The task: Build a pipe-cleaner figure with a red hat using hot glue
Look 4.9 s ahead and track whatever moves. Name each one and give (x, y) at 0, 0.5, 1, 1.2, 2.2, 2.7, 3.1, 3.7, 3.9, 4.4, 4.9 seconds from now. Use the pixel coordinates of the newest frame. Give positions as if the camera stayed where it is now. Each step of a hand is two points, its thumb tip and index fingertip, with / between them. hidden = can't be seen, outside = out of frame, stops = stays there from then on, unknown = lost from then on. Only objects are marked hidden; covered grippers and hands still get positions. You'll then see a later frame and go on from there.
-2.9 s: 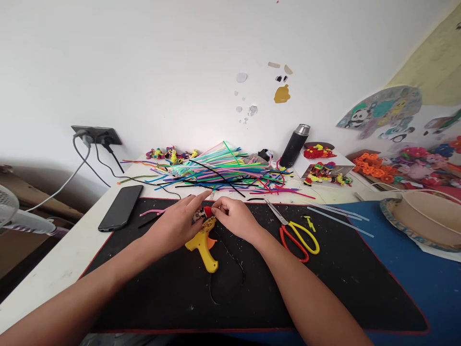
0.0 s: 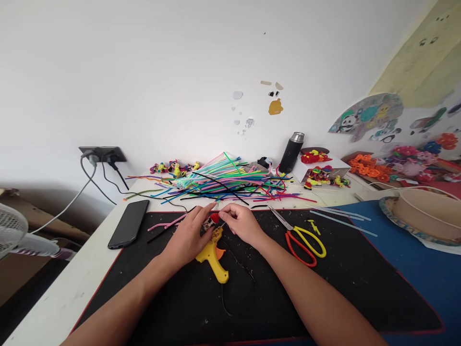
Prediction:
small pipe-cleaner figure with red hat: (212, 220) (168, 209) (168, 211) stops
short black pipe cleaner: (158, 235) (158, 235) (158, 235) (158, 235) (181, 228) (192, 225) (197, 229) (203, 236) (209, 238) (231, 195) (254, 188)
small white stick: hidden (222, 212) (222, 213) (222, 212) (222, 215) (222, 214) (220, 213) (230, 213) (233, 213) (241, 213) (241, 213)
left hand: (212, 226)/(218, 204) (171, 210)/(171, 194) (171, 214)/(169, 201) (172, 211)/(167, 197) (204, 203)/(207, 204) (214, 200)/(214, 200) (218, 196)/(214, 197) (225, 212)/(225, 206) (224, 218)/(229, 205) (211, 197)/(211, 196) (251, 191)/(248, 196)
right hand: (220, 213)/(221, 218) (221, 211)/(222, 216) (221, 212)/(222, 216) (221, 212)/(222, 217) (219, 212)/(222, 218) (218, 213)/(221, 220) (220, 212)/(221, 218) (224, 205)/(226, 211) (226, 203)/(229, 207) (254, 182)/(256, 189) (262, 177)/(261, 183)

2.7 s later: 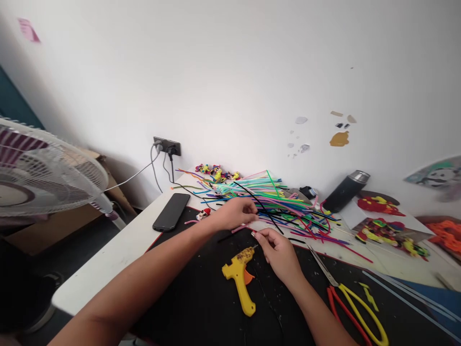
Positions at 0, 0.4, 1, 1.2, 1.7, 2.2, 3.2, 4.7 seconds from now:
short black pipe cleaner: (229, 235) (235, 242) (238, 252) (243, 257) (273, 219) (301, 219) (303, 227) (266, 224)
small white stick: (254, 234) (254, 232) (264, 236) (267, 237) (276, 241) (276, 241) (276, 241) (256, 234)
left hand: (254, 217)/(252, 217) (262, 216)/(256, 215) (264, 234)/(265, 228) (262, 241)/(269, 228) (251, 213)/(249, 212) (301, 223)/(292, 226) (293, 229)/(289, 231) (201, 217)/(212, 206)
right hand: (256, 233)/(255, 240) (258, 232)/(256, 239) (265, 227)/(264, 233) (269, 225)/(268, 231) (307, 214)/(304, 222) (317, 212)/(312, 218) (323, 212)/(312, 216) (266, 230)/(263, 238)

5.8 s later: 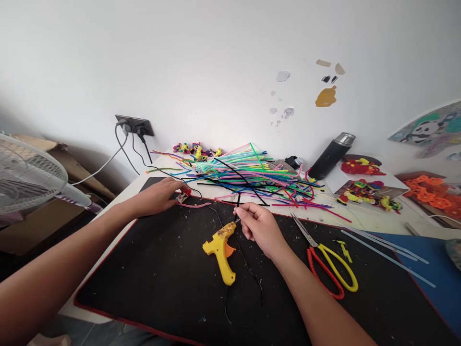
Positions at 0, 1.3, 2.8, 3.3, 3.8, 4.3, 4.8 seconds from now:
small pipe-cleaner figure with red hat: (183, 194) (211, 189) (230, 197) stops
left hand: (178, 200)/(189, 194) (212, 198)/(209, 186) (226, 204)/(230, 193) stops

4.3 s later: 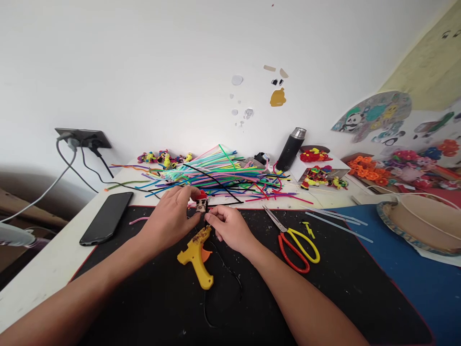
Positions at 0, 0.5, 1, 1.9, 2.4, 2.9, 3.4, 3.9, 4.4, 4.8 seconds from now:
small pipe-cleaner figure with red hat: (202, 203) (201, 203) (199, 197) (201, 199) (204, 201) (196, 193) (201, 200) (205, 205) stops
left hand: (198, 210)/(200, 199) (198, 210)/(200, 200) (198, 205)/(196, 193) (203, 202)/(199, 195) (204, 206)/(201, 197) (201, 200)/(194, 189) (201, 211)/(197, 197) (202, 215)/(201, 201) stops

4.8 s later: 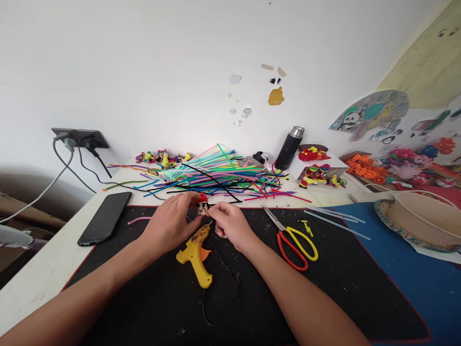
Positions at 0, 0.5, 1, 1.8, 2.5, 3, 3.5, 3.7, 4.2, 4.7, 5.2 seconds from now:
small pipe-cleaner figure with red hat: (202, 205) (202, 205) (202, 205) (181, 200) (156, 206) stops
short black pipe cleaner: (209, 207) (209, 206) (209, 206) (208, 204) (206, 207) (205, 209) (204, 209) (204, 207) (204, 207) (191, 193) (190, 192)
small white stick: hidden hidden hidden hidden hidden hidden hidden hidden hidden (210, 212) (226, 214)
left hand: (199, 214)/(200, 201) (199, 214)/(200, 202) (199, 214)/(200, 201) (182, 208)/(180, 200) (157, 212)/(153, 204) (194, 209)/(202, 205) (202, 213)/(203, 217) (198, 210)/(201, 214) (199, 209)/(198, 215) (187, 196)/(184, 200) (188, 193)/(184, 199)
right hand: (208, 210)/(210, 216) (208, 211)/(210, 216) (207, 210)/(209, 216) (208, 210)/(209, 216) (206, 213)/(206, 218) (204, 215)/(206, 221) (203, 216)/(205, 222) (204, 214)/(207, 219) (205, 214)/(208, 218) (212, 205)/(213, 211) (245, 230)/(245, 228)

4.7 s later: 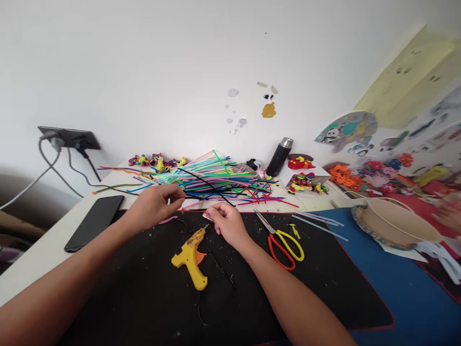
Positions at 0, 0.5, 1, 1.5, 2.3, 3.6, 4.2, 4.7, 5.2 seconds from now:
short black pipe cleaner: (187, 197) (187, 197) (193, 201) (195, 204) (213, 193) (209, 171) stops
scissors with red and yellow handles: (277, 237) (277, 237) (276, 239) (276, 239) (240, 235) (221, 204) stops
small white stick: (206, 215) (221, 218) (221, 218) (221, 218) (221, 218) hidden hidden hidden hidden
left hand: (183, 200)/(180, 204) (186, 198)/(180, 203) (191, 203)/(186, 207) (194, 207)/(189, 210) (214, 194)/(209, 195) (208, 172)/(206, 174) (204, 172)/(205, 176) (205, 175)/(205, 177) (207, 178)/(207, 181)
right hand: (207, 209)/(207, 215) (238, 233)/(238, 231) (280, 253)/(280, 243) (285, 255)/(280, 242) (231, 242)/(238, 234) (219, 201)/(212, 202) (215, 202)/(212, 199) stops

